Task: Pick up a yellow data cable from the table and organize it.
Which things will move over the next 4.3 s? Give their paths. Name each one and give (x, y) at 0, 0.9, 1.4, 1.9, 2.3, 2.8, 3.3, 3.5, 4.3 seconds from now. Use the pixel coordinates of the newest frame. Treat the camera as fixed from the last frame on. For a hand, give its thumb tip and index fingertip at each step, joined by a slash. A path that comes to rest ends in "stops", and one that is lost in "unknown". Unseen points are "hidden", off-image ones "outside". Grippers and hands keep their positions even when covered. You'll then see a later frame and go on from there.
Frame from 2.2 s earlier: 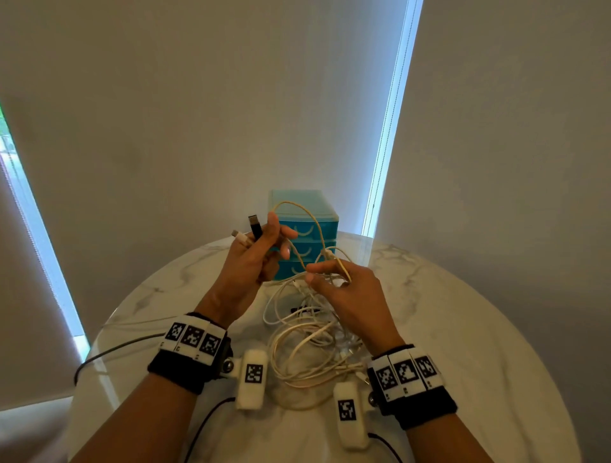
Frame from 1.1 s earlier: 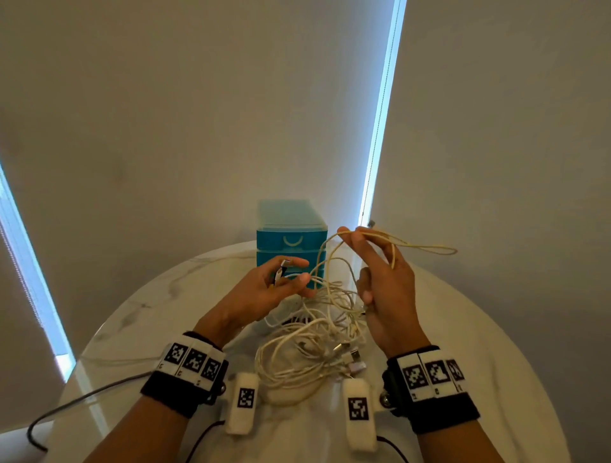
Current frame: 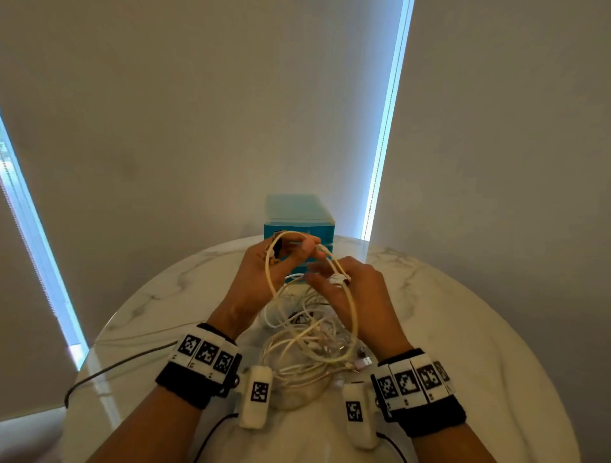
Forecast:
yellow data cable: (329, 260) (403, 232) (360, 251) (297, 256) (312, 252) (301, 248) (428, 200) (245, 229) (281, 255)
bundle of black and white cables: (277, 248) (295, 271) (273, 248) (215, 241) (249, 240) (253, 243) (213, 220) (217, 218) (271, 251)
left hand: (304, 244)/(310, 244) (320, 266)/(322, 270) (297, 240)/(302, 262) (237, 229)/(247, 229) (277, 231)/(290, 232) (278, 235)/(291, 249) (232, 203)/(239, 227) (225, 208)/(233, 215) (257, 220)/(297, 242)
right hand: (311, 271)/(313, 266) (405, 214)/(391, 210) (320, 263)/(315, 252) (415, 256)/(402, 252) (334, 256)/(330, 280) (302, 249)/(298, 269) (399, 196)/(399, 185) (237, 227)/(247, 252) (294, 271)/(299, 271)

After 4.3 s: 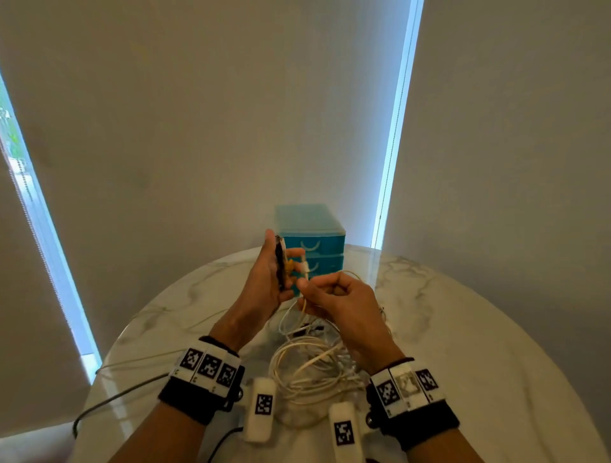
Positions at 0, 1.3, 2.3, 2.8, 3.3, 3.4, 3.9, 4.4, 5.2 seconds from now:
yellow data cable: (291, 267) (205, 314) (263, 272) (274, 291) (201, 316) (201, 316) (193, 318) (190, 321) (213, 315)
bundle of black and white cables: (281, 263) (276, 262) (269, 202) (276, 220) (255, 261) (259, 262) (256, 253) (256, 253) (298, 281)
thin white data cable: hidden (339, 276) (328, 207) (336, 222) (350, 216) (354, 213) (345, 213) (306, 279) (386, 248)
left hand: (266, 232)/(307, 253) (302, 259)/(299, 274) (297, 194)/(301, 200) (299, 213)/(308, 222) (274, 248)/(285, 258) (278, 251)/(288, 261) (277, 245)/(292, 247) (276, 246)/(292, 236) (325, 280)/(332, 302)
right hand: (305, 283)/(309, 284) (370, 291)/(368, 292) (373, 265)/(376, 262) (336, 302)/(336, 290) (386, 253)/(383, 255) (391, 254)/(386, 256) (316, 285)/(343, 252) (295, 325)/(300, 310) (377, 251)/(368, 245)

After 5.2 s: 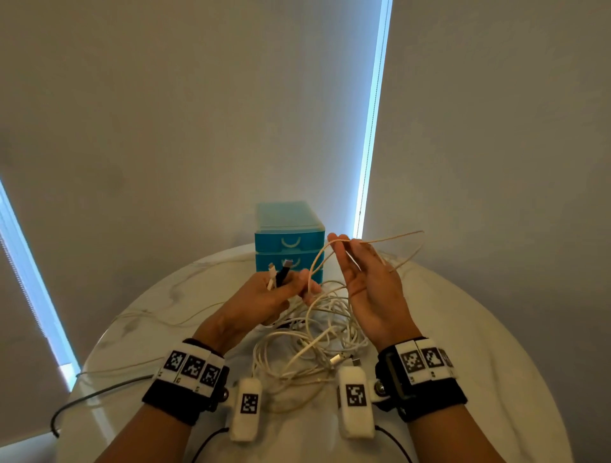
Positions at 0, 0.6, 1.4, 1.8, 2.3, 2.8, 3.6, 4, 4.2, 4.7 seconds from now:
yellow data cable: (196, 313) (173, 308) (181, 315) (185, 314) (178, 314) (181, 311) (249, 271) (257, 267) (257, 269) hidden
bundle of black and white cables: (279, 276) (214, 250) (284, 289) (273, 274) (235, 259) (252, 262) (243, 264) (249, 264) (249, 275) (250, 288)
thin white data cable: (363, 242) (260, 268) (329, 222) (347, 216) (276, 217) (272, 229) (246, 254) (295, 271) (294, 270) (280, 280)
left hand: (305, 274)/(313, 295) (244, 236)/(250, 237) (314, 292)/(312, 305) (299, 271)/(305, 283) (264, 246)/(266, 248) (283, 253)/(286, 265) (238, 236)/(265, 248) (245, 233)/(265, 241) (253, 247)/(264, 256) (259, 256)/(279, 257)
right hand: (354, 244)/(346, 239) (286, 293)/(285, 294) (350, 246)/(344, 250) (375, 245)/(362, 242) (303, 277)/(303, 277) (319, 262)/(306, 258) (308, 276)/(312, 268) (294, 279)/(297, 262) (295, 276)/(297, 262) (282, 288)/(282, 272)

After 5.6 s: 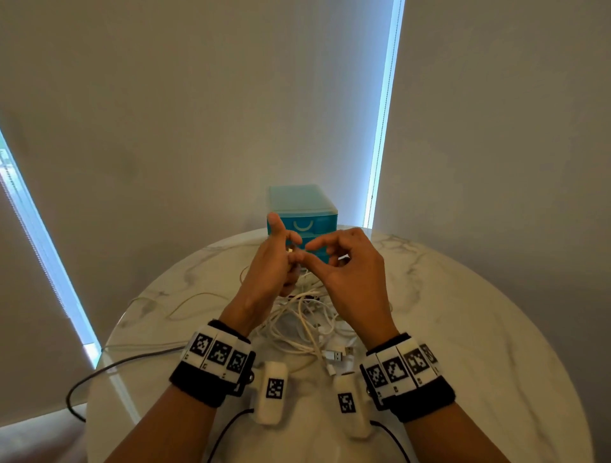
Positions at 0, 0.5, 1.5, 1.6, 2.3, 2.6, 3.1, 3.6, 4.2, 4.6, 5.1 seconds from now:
bundle of black and white cables: (288, 258) (319, 267) (413, 248) (411, 239) (394, 201) (422, 203) (396, 201) (352, 194) (362, 195) (279, 219) (321, 245)
left hand: (271, 212)/(301, 244) (365, 200)/(351, 242) (290, 250)/(277, 269) (277, 243)/(267, 256) (253, 219)/(249, 224) (232, 203)/(202, 241) (193, 158)/(183, 161) (301, 202)/(295, 198) (193, 203)/(176, 215) (96, 259)/(90, 232) (278, 256)/(278, 280)
right hand: (303, 253)/(315, 245) (300, 270)/(290, 262) (432, 203)/(427, 245) (431, 194)/(424, 236) (382, 179)/(375, 197) (412, 190)/(400, 199) (374, 184)/(371, 196) (343, 156)/(321, 183) (369, 148)/(348, 173) (268, 182)/(245, 212) (326, 213)/(305, 233)

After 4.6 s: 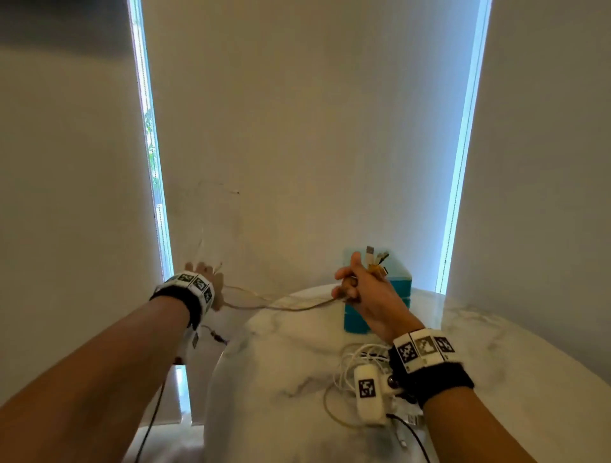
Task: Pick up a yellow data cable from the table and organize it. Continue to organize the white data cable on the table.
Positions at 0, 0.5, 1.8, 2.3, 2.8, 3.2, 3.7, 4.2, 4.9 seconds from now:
bundle of black and white cables: (361, 282) (400, 309) (410, 312) (427, 322) (428, 327) (353, 285) (349, 302) (357, 301) (349, 291)
white data cable: hidden hidden hidden hidden hidden (376, 379) (376, 379) (387, 298) (393, 302)
left hand: (217, 299)/(215, 278) (360, 315)/(357, 337) (384, 311)/(393, 311) (403, 304)/(396, 327) (439, 295)/(428, 327) (356, 268)/(370, 303) (368, 292)/(361, 317) (373, 296)/(371, 322) (363, 287)/(376, 297)
right hand: (357, 253)/(338, 276) (405, 282)/(386, 298) (437, 309)/(432, 310) (454, 304)/(442, 318) (451, 304)/(450, 312) (382, 355)/(385, 344) (398, 324)/(399, 316) (411, 297)/(406, 290) (407, 344)/(408, 339)

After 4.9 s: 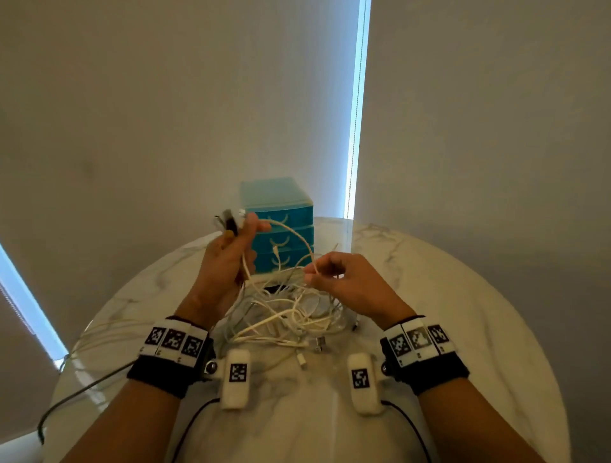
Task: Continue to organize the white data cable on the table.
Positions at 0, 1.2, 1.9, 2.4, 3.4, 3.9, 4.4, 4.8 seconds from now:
bundle of black and white cables: (232, 226) (237, 237) (231, 228) (249, 235) (253, 250) (270, 252) (210, 227) (209, 228)
white data cable: (291, 232) (310, 208) (298, 229) (315, 194) (344, 184) (324, 194) (245, 167) (241, 167)
left hand: (249, 219)/(267, 229) (265, 226)/(270, 249) (252, 213)/(270, 229) (270, 223)/(284, 229) (274, 249)/(266, 259) (302, 254)/(300, 252) (242, 212)/(251, 222) (241, 211)/(249, 222)
right hand: (306, 274)/(308, 269) (357, 216)/(349, 208) (312, 251)/(313, 248) (342, 214)/(342, 213) (381, 195)/(380, 197) (343, 211)/(333, 210) (319, 243)/(318, 230) (250, 319)/(261, 319)

